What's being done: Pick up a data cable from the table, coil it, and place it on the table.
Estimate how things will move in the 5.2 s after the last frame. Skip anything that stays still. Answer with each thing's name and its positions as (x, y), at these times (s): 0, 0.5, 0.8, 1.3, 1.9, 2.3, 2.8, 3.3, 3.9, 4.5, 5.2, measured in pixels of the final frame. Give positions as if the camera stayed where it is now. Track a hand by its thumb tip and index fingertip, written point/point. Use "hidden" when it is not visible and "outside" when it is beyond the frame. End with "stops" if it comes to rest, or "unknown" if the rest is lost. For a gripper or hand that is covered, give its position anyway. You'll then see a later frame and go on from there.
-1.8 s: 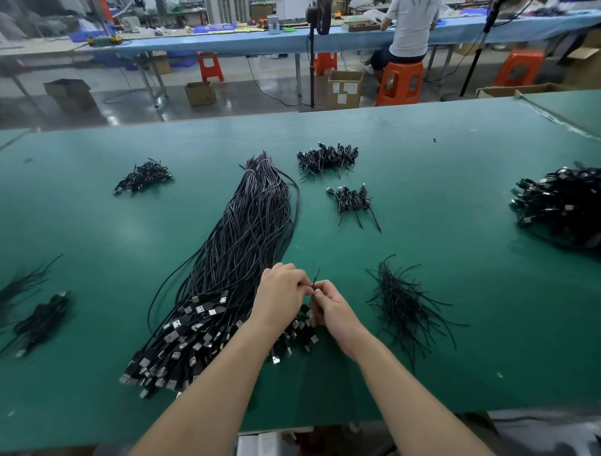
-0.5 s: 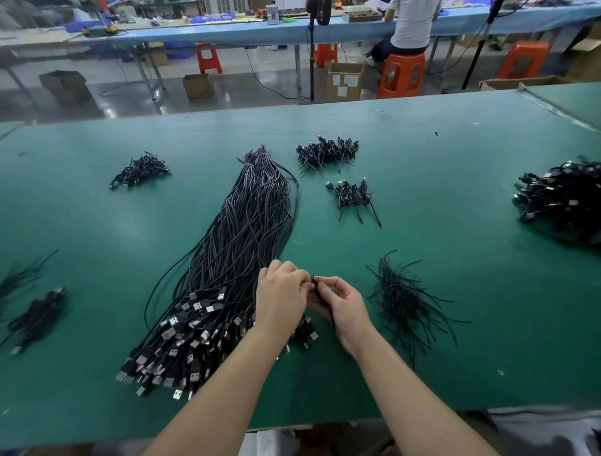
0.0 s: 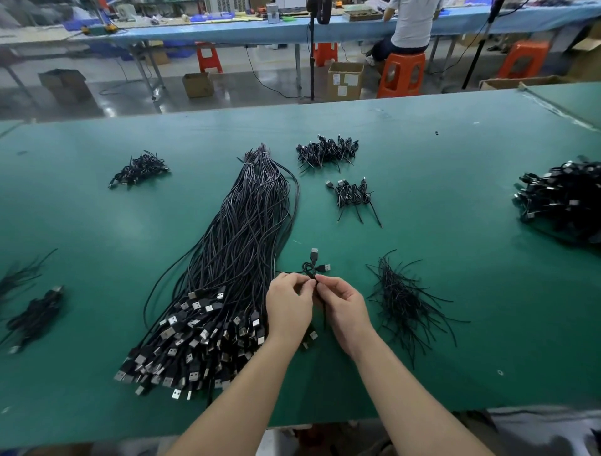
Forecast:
black USB cable with twist tie: (313, 271) (311, 283) (309, 274) (316, 262) (304, 254) (315, 255) (313, 257) (313, 255) (324, 265) (311, 258) (319, 253)
left hand: (309, 280)/(310, 282) (300, 277)/(303, 285) (300, 267)/(301, 277) (304, 261)/(303, 266) (299, 257)/(301, 266) (312, 261)/(317, 268) (309, 262)/(308, 267) (298, 258)/(298, 262) (310, 264)/(306, 270) (307, 268)/(310, 271) (301, 253)/(298, 263)
right hand: (317, 288)/(313, 280) (311, 292)/(309, 269) (315, 279)/(302, 261) (309, 258)/(309, 253) (313, 258)/(304, 251) (315, 253)/(308, 251) (313, 253)/(309, 252) (315, 259)/(301, 253) (309, 251)/(314, 251) (311, 259)/(298, 254) (316, 247)/(305, 252)

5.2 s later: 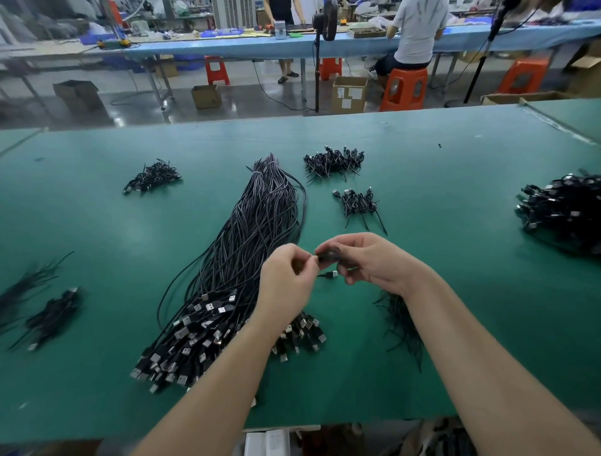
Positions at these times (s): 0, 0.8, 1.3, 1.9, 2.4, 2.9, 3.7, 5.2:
black USB cable with twist tie: (330, 257) (343, 270) (322, 262) (323, 254) (326, 260) (307, 250) (313, 255) (331, 278)
left hand: (312, 257)/(310, 267) (326, 274)/(321, 280) (316, 259)/(308, 264) (312, 257)/(312, 259) (313, 252)/(311, 261) (306, 257)/(302, 264) (300, 254)/(299, 264) (313, 267)/(307, 277)
right hand: (327, 251)/(316, 256) (326, 264)/(323, 275) (333, 261)/(314, 245) (322, 262)/(307, 244) (316, 248)/(322, 271) (314, 268)/(306, 243) (318, 270)/(310, 249) (313, 260)/(318, 264)

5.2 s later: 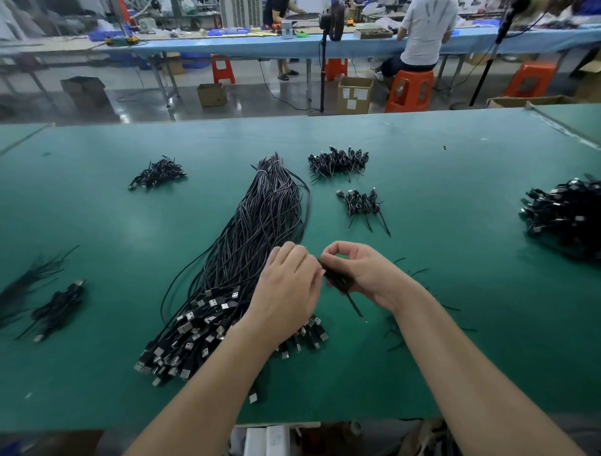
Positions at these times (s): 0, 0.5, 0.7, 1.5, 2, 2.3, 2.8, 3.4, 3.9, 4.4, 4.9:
black USB cable with twist tie: (334, 276) (324, 267) (333, 273) (325, 269) (321, 262) (322, 262) (322, 224) (342, 196) (342, 204) stops
black USB cable: hidden hidden hidden hidden hidden hidden (325, 274) (315, 276) (306, 278) (303, 280) (292, 266)
left hand: (316, 265)/(310, 275) (315, 263)/(311, 272) (317, 271)/(314, 279) (313, 266)/(309, 271) (313, 260)/(312, 265) (316, 270)/(320, 268) (320, 234)/(319, 237) (341, 208)/(340, 211) (300, 209)/(292, 203) (271, 273)/(261, 252) (280, 272)/(270, 253)
right hand: (316, 258)/(321, 262) (318, 256)/(314, 255) (319, 259)/(320, 256) (317, 255)/(313, 274) (318, 256)/(312, 260) (326, 255)/(315, 262) (333, 278)/(341, 264) (329, 281)/(340, 258) (333, 277)/(340, 261) (333, 279)/(334, 275) (310, 259)/(308, 261)

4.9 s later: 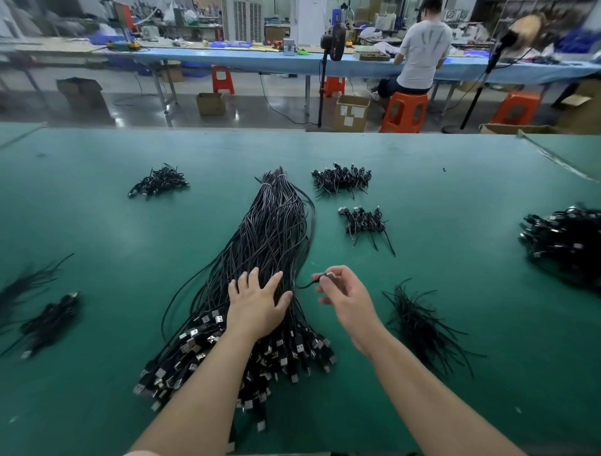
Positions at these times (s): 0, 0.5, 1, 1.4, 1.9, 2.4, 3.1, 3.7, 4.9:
black USB cable: (304, 286) (316, 273) (316, 281) (313, 285) (319, 276) (322, 276) (305, 296) (301, 332) (309, 328)
left hand: (288, 290)/(277, 269) (275, 279)/(273, 270) (280, 287)/(279, 274) (307, 277)/(316, 260) (321, 279)/(323, 298) (329, 272)/(342, 292) (325, 271)/(336, 291) (244, 238)/(259, 241) (317, 257)/(318, 284)
right hand: (322, 279)/(321, 281) (345, 269)/(338, 272) (340, 274)/(335, 277) (329, 277)/(325, 282) (363, 258)/(336, 272) (320, 287)/(314, 297) (351, 269)/(342, 270) (359, 282)/(352, 281) (318, 231)/(304, 211)

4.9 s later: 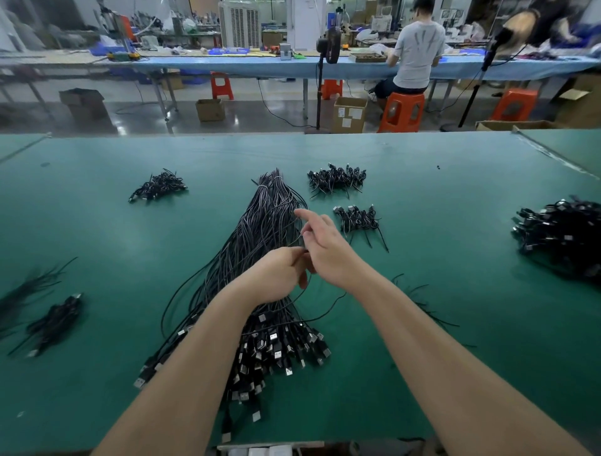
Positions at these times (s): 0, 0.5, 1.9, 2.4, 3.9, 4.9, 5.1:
black USB cable: (300, 321) (292, 321) (305, 259) (289, 278) (295, 251) (283, 251) (280, 252)
left hand: (307, 252)/(308, 278) (291, 201)/(313, 204) (299, 255)/(313, 261) (268, 245)/(286, 235) (277, 227)/(294, 223) (265, 237)/(292, 233) (256, 230)/(278, 220)
right hand: (307, 228)/(293, 209) (307, 229)/(282, 284) (307, 242)/(308, 262) (295, 262)/(300, 286) (312, 245)/(307, 261) (306, 235)/(293, 245) (295, 256)/(289, 271)

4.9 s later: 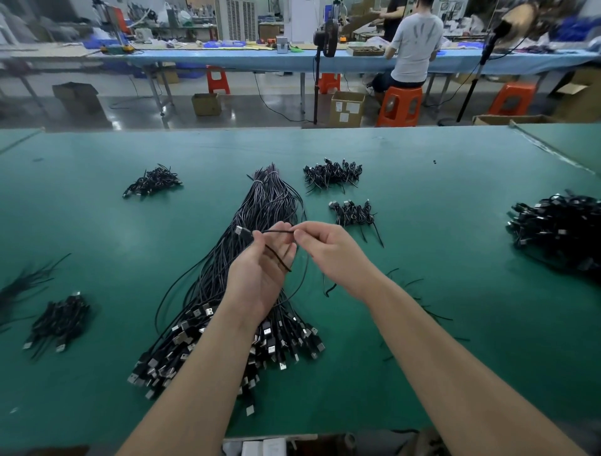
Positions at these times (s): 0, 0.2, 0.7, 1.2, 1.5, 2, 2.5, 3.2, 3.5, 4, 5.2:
black USB cable: (276, 246) (273, 247) (270, 253) (276, 263) (274, 261) (275, 264) (285, 299) (281, 265) (272, 258) (259, 253) (278, 272)
left hand: (258, 232)/(285, 228) (249, 225)/(271, 215) (248, 217)/(269, 209) (262, 222)/(281, 213) (258, 223)/(277, 216) (260, 226)/(282, 216) (300, 278)/(317, 292) (268, 237)/(294, 235) (250, 228)/(277, 223) (241, 214)/(268, 211) (273, 244)/(294, 243)
right hand: (298, 231)/(285, 240) (287, 251)/(281, 266) (283, 269)/(281, 289) (286, 280)/(286, 297) (284, 277)/(284, 298) (279, 283)/(277, 303) (298, 258)/(309, 281) (283, 253)/(297, 276) (288, 270)/(290, 291) (296, 281)/(297, 302) (281, 282)/(281, 301)

